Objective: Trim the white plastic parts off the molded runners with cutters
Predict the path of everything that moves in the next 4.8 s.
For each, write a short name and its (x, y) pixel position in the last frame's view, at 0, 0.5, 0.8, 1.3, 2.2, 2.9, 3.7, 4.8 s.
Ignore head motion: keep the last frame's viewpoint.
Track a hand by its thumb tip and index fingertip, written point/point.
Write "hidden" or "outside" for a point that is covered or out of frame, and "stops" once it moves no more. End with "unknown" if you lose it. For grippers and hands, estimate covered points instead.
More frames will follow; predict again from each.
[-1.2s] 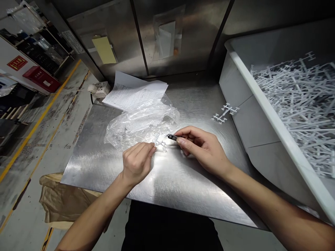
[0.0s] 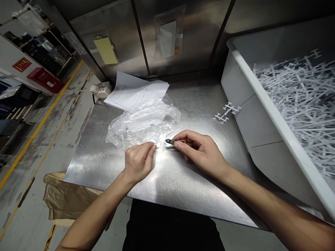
small metal cutters: (171, 142) (169, 146) (169, 146) (172, 139) (170, 142) (169, 144) (168, 148) (173, 138)
white plastic runner: (161, 145) (160, 145) (160, 145) (161, 145) (169, 154) (170, 154) (168, 154) (165, 148)
left hand: (153, 146)/(156, 149) (153, 147)/(155, 150) (154, 147)/(156, 149) (153, 146)/(156, 149) (161, 154)/(163, 158) (165, 156)/(164, 161) (163, 155)/(162, 161) (158, 149)/(161, 151)
right hand: (173, 141)/(172, 143) (171, 147)/(169, 146) (171, 146)/(170, 148) (175, 138)/(173, 140) (173, 145)/(170, 142) (171, 144)/(170, 145) (171, 150)/(169, 149) (175, 138)/(174, 140)

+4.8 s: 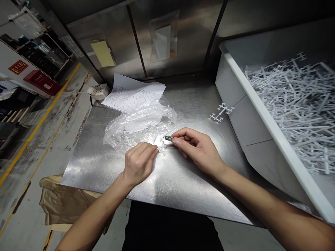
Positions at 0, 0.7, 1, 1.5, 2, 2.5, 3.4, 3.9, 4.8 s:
small metal cutters: (170, 139) (166, 145) (166, 144) (166, 146) (166, 145) (166, 144) (164, 149) (166, 144) (169, 144)
white plastic runner: (162, 149) (157, 146) (157, 146) (157, 146) (156, 147) (157, 144) (156, 147) (157, 146) (12, 201)
left hand: (155, 150)/(158, 152) (150, 148)/(155, 148) (150, 149)/(154, 155) (149, 148)/(156, 150) (148, 150)/(153, 156) (149, 147)/(154, 148) (151, 149)/(154, 149) (151, 146)/(153, 149) (18, 206)/(24, 202)
right hand: (171, 138)/(170, 140) (169, 145)/(167, 143) (169, 144)/(167, 143) (169, 146)/(167, 145) (171, 147)/(167, 144) (169, 144)/(167, 143) (166, 148)/(165, 149) (169, 142)/(168, 144) (171, 145)/(170, 143)

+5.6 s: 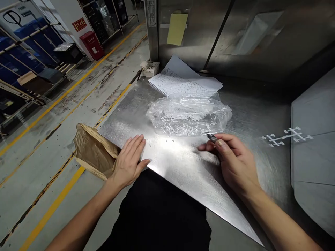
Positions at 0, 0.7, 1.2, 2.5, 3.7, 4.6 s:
small metal cutters: (213, 138) (153, 134) (132, 175) (261, 121) (231, 124) (242, 133)
left hand: (149, 160)/(148, 141) (132, 168)/(141, 170) unknown
right hand: (216, 140)/(211, 137) (156, 135)/(155, 134) (136, 175)/(134, 174) (266, 123)/(256, 125) (229, 125)/(228, 122) (241, 137)/(234, 130)

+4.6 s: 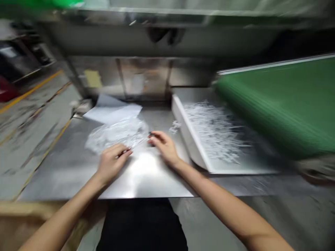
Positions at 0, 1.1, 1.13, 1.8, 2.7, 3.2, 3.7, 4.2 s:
small metal cutters: (151, 135) (133, 148) (133, 148) (133, 148) (135, 146) (134, 149) stops
white plastic runner: (136, 145) (134, 157) (134, 157) (134, 157) (134, 153) (135, 156) stops
right hand: (149, 138)/(149, 135) (136, 150)/(135, 148) (136, 150)/(135, 148) (136, 150)/(134, 148) (135, 147)/(136, 150) (134, 151)/(134, 152) stops

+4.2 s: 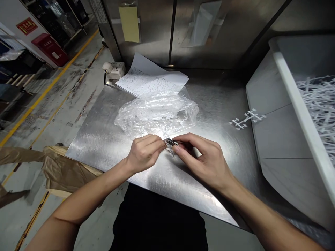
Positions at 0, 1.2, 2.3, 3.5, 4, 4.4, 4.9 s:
small metal cutters: (172, 142) (176, 137) (174, 139) (172, 141) (178, 136) (175, 136) (175, 138)
white plastic runner: (170, 148) (166, 137) (166, 138) (165, 138) (166, 138) (171, 144) (172, 147)
left hand: (165, 144)/(167, 146) (159, 137)/(162, 141) (160, 139)/(163, 142) (159, 138)/(162, 139) (161, 138)/(163, 140) (164, 145)/(166, 148) (164, 147)/(167, 151)
right hand: (174, 145)/(172, 144) (178, 139)/(176, 137) (177, 140)/(175, 143) (174, 142)/(173, 145) (180, 137)/(178, 139) (178, 138)/(176, 137) (177, 140)/(175, 139)

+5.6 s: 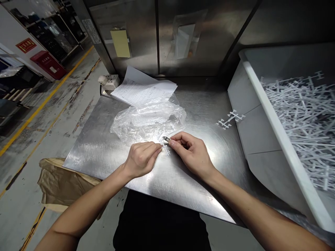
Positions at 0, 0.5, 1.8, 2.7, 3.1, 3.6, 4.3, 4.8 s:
small metal cutters: (167, 139) (165, 143) (166, 141) (169, 142) (169, 143) (167, 141) (166, 147) (166, 146)
white plastic runner: (166, 148) (165, 149) (166, 148) (156, 143) stops
left hand: (159, 149)/(163, 149) (159, 149)/(161, 152) (160, 150)/(163, 151) (152, 144)/(153, 152) (154, 145)/(154, 153) (154, 142)/(155, 148) (152, 142)/(152, 150) (153, 143)/(155, 148)
right hand: (169, 140)/(170, 144) (167, 145)/(167, 146) (167, 142)/(168, 146) (172, 143)/(171, 141) (172, 144)/(169, 143) (170, 142)/(170, 145) (169, 148)/(168, 146) (169, 147)/(167, 147)

